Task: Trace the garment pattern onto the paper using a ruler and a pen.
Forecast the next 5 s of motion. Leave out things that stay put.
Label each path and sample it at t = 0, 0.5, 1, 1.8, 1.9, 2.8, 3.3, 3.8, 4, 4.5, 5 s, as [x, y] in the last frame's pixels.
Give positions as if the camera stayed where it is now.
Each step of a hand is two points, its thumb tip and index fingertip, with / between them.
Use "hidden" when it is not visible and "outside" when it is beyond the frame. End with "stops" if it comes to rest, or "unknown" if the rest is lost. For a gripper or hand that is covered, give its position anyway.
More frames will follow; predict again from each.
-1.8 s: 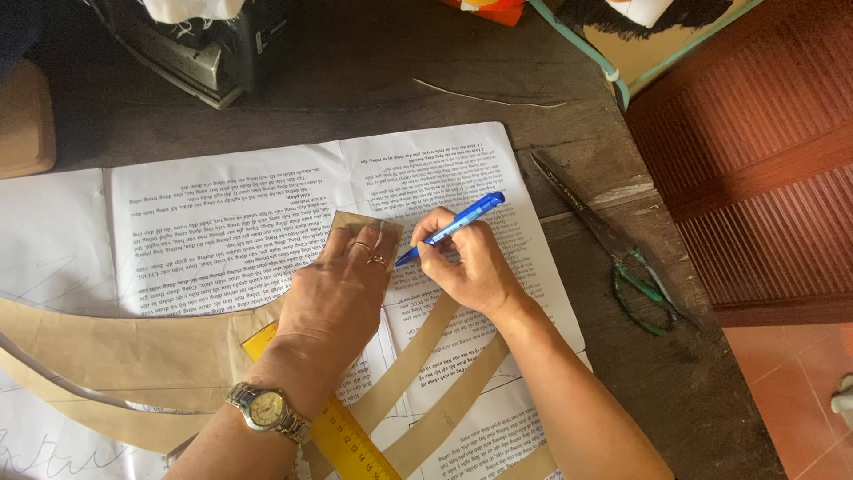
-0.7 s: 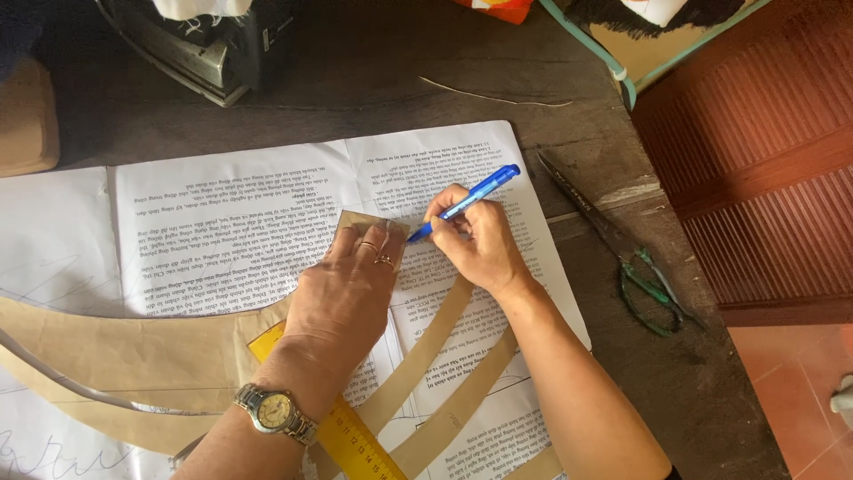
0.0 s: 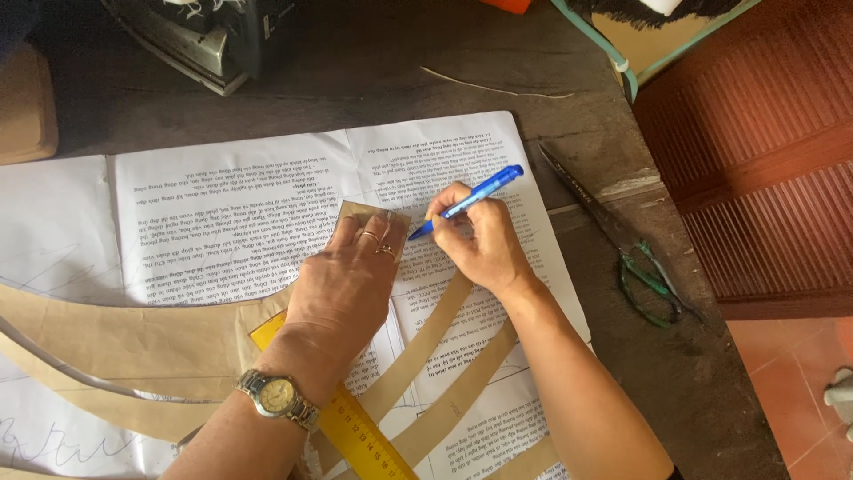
blue ballpoint pen: [467, 203] [480, 258] [445, 352] [411, 372] [414, 365] [440, 314] [432, 329] [423, 337] [422, 333] [431, 307] [446, 281]
left hand: [377, 285]/[387, 253] [378, 280]/[386, 253] [350, 359]/[350, 344] [340, 374]/[351, 341] [337, 381]/[349, 347] [337, 358]/[353, 343] [352, 335]/[351, 334] [357, 333]/[353, 338] [355, 332]/[354, 338] [361, 329]/[359, 334] [360, 326]/[360, 330]
right hand: [432, 221]/[426, 219] [444, 260]/[436, 255] [402, 366]/[397, 359] [378, 385]/[371, 381] [376, 380]/[371, 372] [406, 324]/[400, 321] [397, 342]/[391, 334] [384, 355]/[382, 347] [384, 350]/[381, 345] [395, 322]/[392, 318] [417, 294]/[410, 292]

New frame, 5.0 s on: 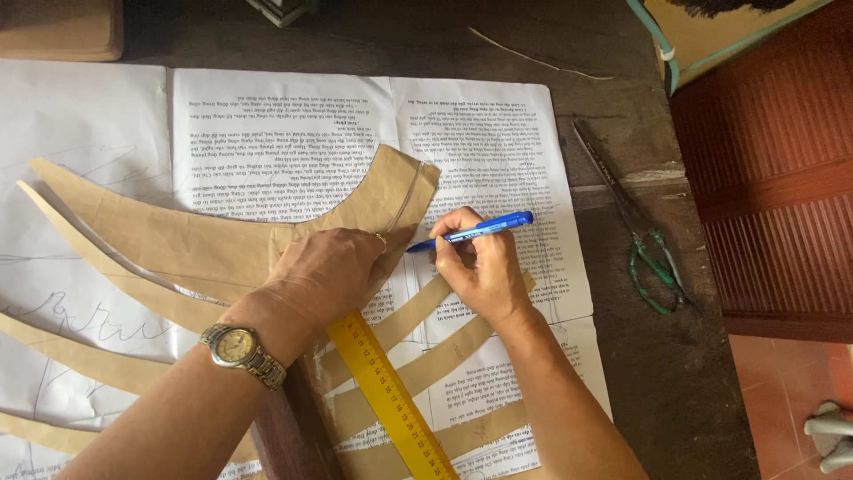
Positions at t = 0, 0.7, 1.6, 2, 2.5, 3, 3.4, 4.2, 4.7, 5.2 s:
blue ballpoint pen: [469, 233] [489, 193] [500, 307] outside outside outside [460, 425] [390, 368] [388, 367] [411, 346]
yellow ruler: [372, 375] [372, 375] [372, 375] [390, 425] [393, 464] [412, 478] outside outside stops
left hand: [386, 261]/[382, 268] [387, 258]/[382, 267] [397, 262]/[385, 255] [315, 292]/[316, 275] [310, 366]/[305, 341] [278, 338]/[287, 316] [333, 322]/[346, 303] [357, 319]/[335, 317] stops
right hand: [440, 242]/[434, 240] [458, 202]/[452, 202] [476, 293]/[461, 272] [428, 476]/[454, 437] outside/[443, 463] outside/[458, 456] [428, 414]/[408, 378] [355, 377]/[350, 364] [354, 374]/[349, 362] [375, 352]/[369, 340]

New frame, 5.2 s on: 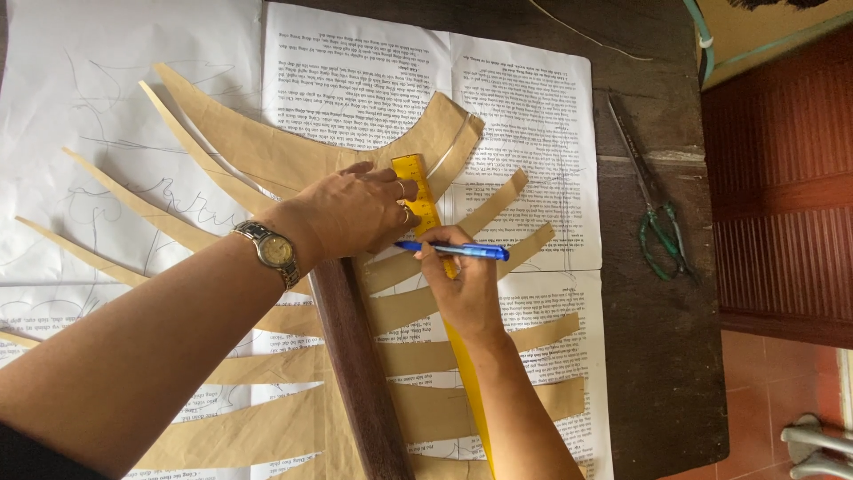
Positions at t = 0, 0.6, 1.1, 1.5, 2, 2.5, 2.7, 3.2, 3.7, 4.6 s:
blue ballpoint pen: [453, 249] [469, 238] [440, 258] [431, 258] [470, 241] [524, 230] [524, 224] [510, 227] [484, 233] [511, 210]
yellow ruler: [444, 307] [444, 307] [444, 307] [444, 307] [444, 307] [444, 307] [474, 305] [455, 312] [439, 296] [439, 296]
left hand: [405, 226]/[391, 230] [404, 224]/[395, 228] [396, 226]/[393, 229] [394, 228]/[393, 229] [392, 226]/[398, 229] [398, 233]/[408, 228] [430, 306]/[449, 278] [430, 331]/[450, 281] [469, 323]/[450, 254] [487, 313]/[455, 255]
right hand: [424, 249]/[418, 242] [439, 235]/[433, 233] [411, 260]/[406, 256] [404, 259]/[400, 255] [440, 245]/[435, 240] [495, 223]/[484, 221] [500, 218]/[488, 210] [491, 218]/[480, 219] [457, 236]/[453, 235] [486, 214]/[479, 216]

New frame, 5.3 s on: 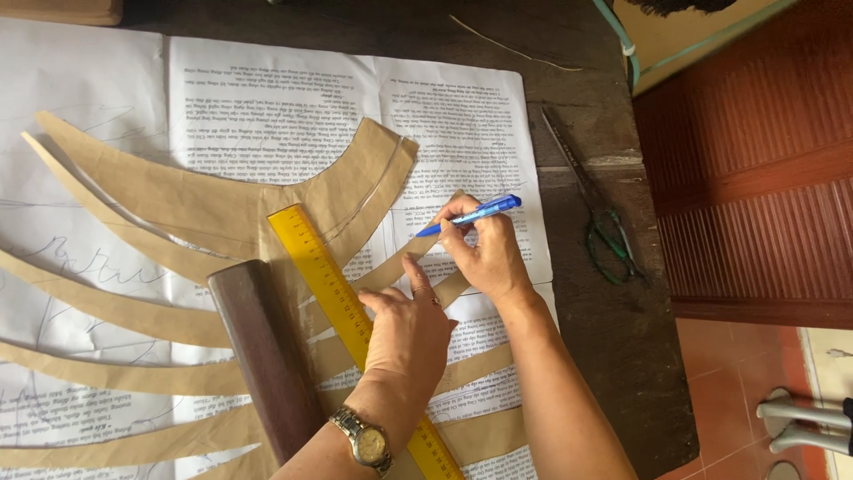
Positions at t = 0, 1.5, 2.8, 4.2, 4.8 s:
blue ballpoint pen: [468, 217] [485, 191] [512, 165] [525, 178] [527, 206]
left hand: [449, 328]/[421, 282] [483, 298]/[458, 249] [464, 281]/[461, 232] [484, 275]/[466, 221] [484, 277]/[467, 223]
right hand: [442, 223]/[437, 225] [462, 200]/[456, 197] [487, 173]/[483, 170] [501, 186]/[496, 186] [506, 203]/[500, 201]

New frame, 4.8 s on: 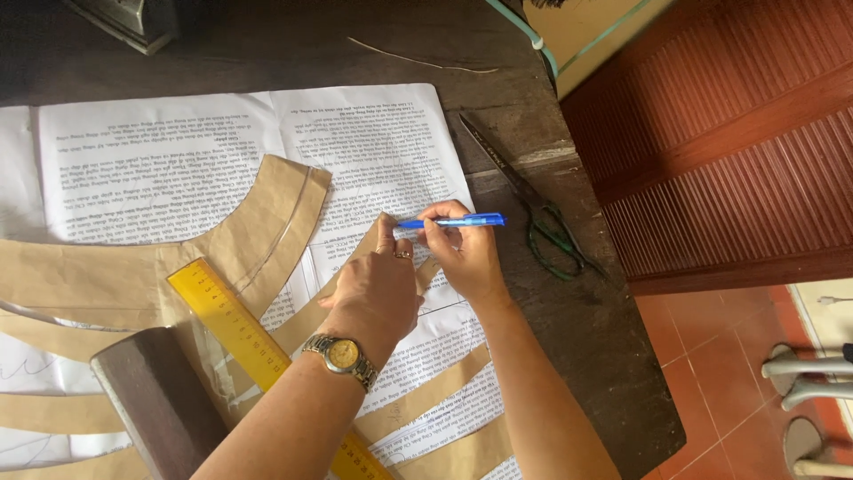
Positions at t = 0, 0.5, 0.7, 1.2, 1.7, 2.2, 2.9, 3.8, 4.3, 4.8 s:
blue ballpoint pen: [449, 223] [443, 222] [442, 220] [423, 284] [341, 358] [341, 349] [373, 314] [403, 265] [408, 258] [434, 213]
left hand: [418, 304]/[395, 249] [296, 310]/[321, 292] [265, 362]/[289, 344] [261, 371]/[287, 341] [268, 368]/[291, 336] [279, 372]/[300, 339] [272, 349]/[322, 308] [293, 322]/[347, 261] [324, 306]/[356, 253] [340, 275]/[380, 234]
right hand: [426, 224]/[422, 222] [419, 225]/[413, 221] [419, 226]/[413, 220] [380, 287]/[374, 289] [309, 371]/[304, 361] [309, 359]/[307, 351] [341, 326]/[337, 319] [381, 281]/[373, 276] [384, 272]/[377, 270] [409, 225]/[405, 224]

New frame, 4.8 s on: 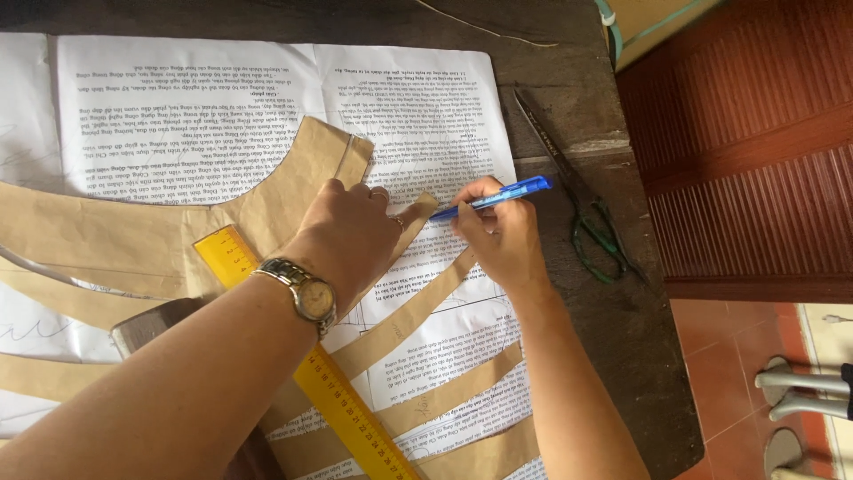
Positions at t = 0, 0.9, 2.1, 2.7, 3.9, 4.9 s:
blue ballpoint pen: [489, 200] [422, 347] [338, 387] [322, 401] [401, 363] [376, 373]
left hand: [381, 258]/[425, 216] [326, 307]/[331, 262] [290, 349]/[286, 319] [287, 348]/[287, 321] [312, 335]/[314, 321] [278, 348]/[306, 323]
right hand: [460, 211]/[454, 209] [376, 346]/[370, 334] [302, 391]/[297, 378] [285, 402]/[278, 394] [359, 364]/[359, 352] [336, 372]/[333, 358]

